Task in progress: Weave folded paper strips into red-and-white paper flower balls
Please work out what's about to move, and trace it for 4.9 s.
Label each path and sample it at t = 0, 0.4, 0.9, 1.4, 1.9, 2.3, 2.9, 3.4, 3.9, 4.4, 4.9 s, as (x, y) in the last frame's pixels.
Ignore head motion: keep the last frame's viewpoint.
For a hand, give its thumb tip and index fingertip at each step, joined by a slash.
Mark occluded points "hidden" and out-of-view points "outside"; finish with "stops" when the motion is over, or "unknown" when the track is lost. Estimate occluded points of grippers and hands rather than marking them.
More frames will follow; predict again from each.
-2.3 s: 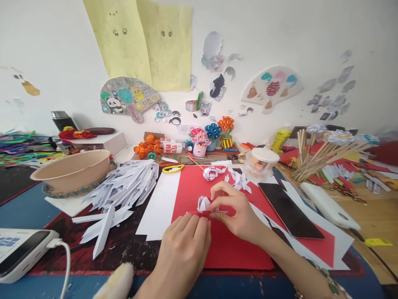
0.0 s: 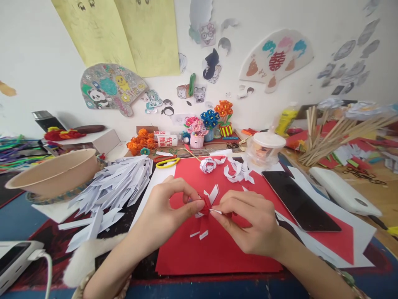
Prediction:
red-and-white woven paper flower ball: (203, 207) (202, 207) (204, 207) (205, 208) (202, 192) (201, 192) (197, 188) (192, 198) (195, 193) (198, 187) (199, 186)
left hand: (203, 200)/(198, 207) (202, 199)/(198, 209) (204, 203)/(209, 194) (206, 208)/(214, 215) (193, 194)/(193, 189) (194, 193)/(193, 198) (191, 193)/(196, 199) (191, 190)/(192, 199) (191, 188)/(188, 186) (203, 197)/(193, 175) (200, 196)/(194, 182)
right hand: (219, 211)/(221, 223) (220, 211)/(221, 221) (222, 208)/(218, 216) (224, 211)/(220, 220) (224, 200)/(219, 210) (222, 202)/(214, 209) (205, 208)/(207, 203) (214, 213)/(203, 209) (215, 209)/(207, 206) (206, 209)/(207, 202) (219, 190)/(210, 177)

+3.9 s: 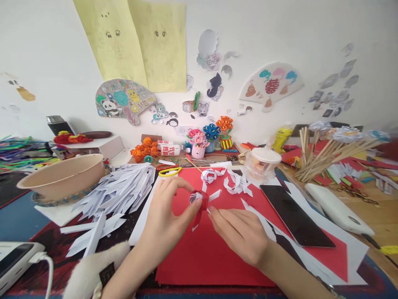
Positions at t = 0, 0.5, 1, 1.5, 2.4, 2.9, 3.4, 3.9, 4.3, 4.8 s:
red-and-white woven paper flower ball: (199, 201) (202, 195) (203, 194) (206, 193) (203, 198) (206, 194) (205, 200) (203, 203) (200, 202) (201, 208)
left hand: (195, 196)/(193, 194) (206, 205)/(198, 184) (204, 204)/(198, 190) (202, 199)/(196, 190) (198, 193)/(198, 201) (196, 194)/(197, 194) (198, 199)/(197, 205) (200, 201)/(200, 208) (200, 199)/(201, 206) (202, 205)/(202, 210)
right hand: (217, 218)/(209, 214) (210, 217)/(210, 210) (221, 199)/(213, 187) (220, 200)/(220, 206) (218, 207)/(213, 211) (224, 204)/(219, 210) (220, 200)/(219, 205) (212, 207)/(217, 196) (217, 206)/(217, 212) (217, 211)/(213, 221)

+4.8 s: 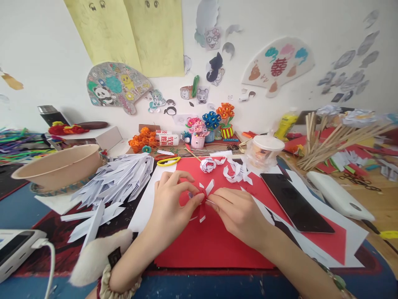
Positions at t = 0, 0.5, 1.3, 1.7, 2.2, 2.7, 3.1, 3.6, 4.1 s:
red-and-white woven paper flower ball: (198, 197) (199, 200) (200, 202) (201, 194) (209, 183) (204, 194) (206, 196) (213, 209) (201, 209)
left hand: (199, 193)/(199, 198) (199, 194)/(197, 199) (200, 193)/(196, 200) (191, 182)/(189, 179) (202, 205)/(202, 209) (204, 202)/(201, 178) (199, 199)/(207, 191) (204, 213)/(205, 203) (183, 224)/(203, 212)
right hand: (214, 199)/(210, 208) (218, 203)/(209, 211) (218, 209)/(210, 214) (218, 200)/(213, 208) (231, 193)/(222, 192) (238, 207)/(217, 197) (230, 205)/(216, 201) (239, 193)/(218, 194) (225, 218)/(207, 191)

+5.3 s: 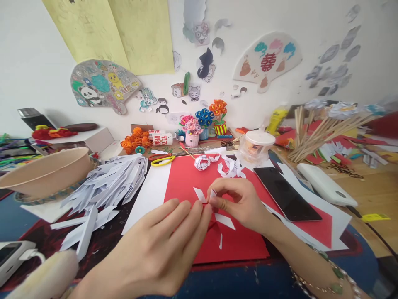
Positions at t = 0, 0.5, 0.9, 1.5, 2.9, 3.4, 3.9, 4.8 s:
red-and-white woven paper flower ball: (210, 216) (209, 213) (209, 211) (199, 191) (200, 186) (199, 188) (195, 187) (198, 183)
left hand: (192, 239)/(210, 217) (201, 242)/(206, 229) (213, 250)/(211, 233) (195, 204)/(195, 203) (189, 192)/(193, 191) (196, 191)/(194, 199) (191, 186)/(188, 196) (188, 181)/(189, 186)
right hand: (207, 202)/(211, 204) (205, 198)/(210, 204) (206, 198)/(212, 205) (214, 194)/(218, 200) (216, 193)/(214, 197) (217, 195)/(214, 205) (213, 176)/(204, 176) (208, 194)/(204, 181)

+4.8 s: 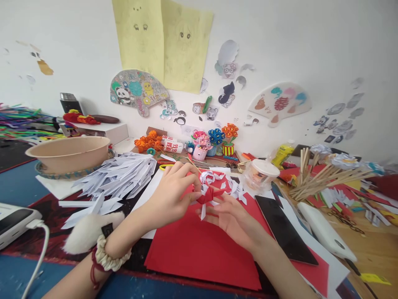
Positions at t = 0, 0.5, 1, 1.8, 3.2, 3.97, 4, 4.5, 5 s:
red-and-white woven paper flower ball: (206, 194) (197, 195) (197, 200) (204, 194) (209, 199) (207, 193) (207, 192) (210, 194) (211, 195)
left hand: (197, 190)/(198, 195) (198, 191)/(196, 196) (202, 195)/(196, 197) (203, 195)/(200, 200) (198, 201)/(206, 196) (195, 196)/(201, 197) (194, 196)/(200, 196) (199, 202)/(203, 202) (199, 203)/(203, 203)
right hand: (214, 207)/(210, 194) (208, 205)/(224, 202) (209, 206)/(204, 212) (216, 200)/(213, 208) (225, 198)/(220, 196) (216, 206)/(216, 199) (214, 208)/(215, 197) (216, 203)/(212, 197) (218, 203)/(215, 203)

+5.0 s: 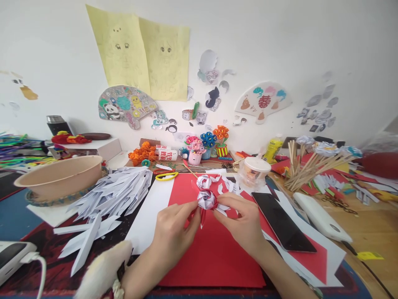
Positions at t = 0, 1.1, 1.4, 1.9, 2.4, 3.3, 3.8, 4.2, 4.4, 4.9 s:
red-and-white woven paper flower ball: (207, 200) (203, 204) (203, 207) (205, 209) (204, 208) (203, 206) (196, 189) (180, 189) (183, 191) (185, 192)
left hand: (196, 210)/(200, 210) (191, 200)/(200, 205) (195, 200)/(203, 208) (197, 203)/(203, 212) (194, 202)/(201, 208) (193, 201)/(200, 208) (195, 185)/(198, 192) (182, 184)/(187, 192) (184, 187)/(188, 195) (187, 190)/(185, 200)
right hand: (214, 207)/(212, 208) (215, 207)/(212, 194) (212, 218)/(209, 199) (216, 217)/(215, 213) (215, 216)/(215, 214) (214, 214)/(210, 207) (205, 202)/(207, 185) (189, 198)/(187, 178) (183, 201)/(184, 181) (193, 188)/(190, 167)

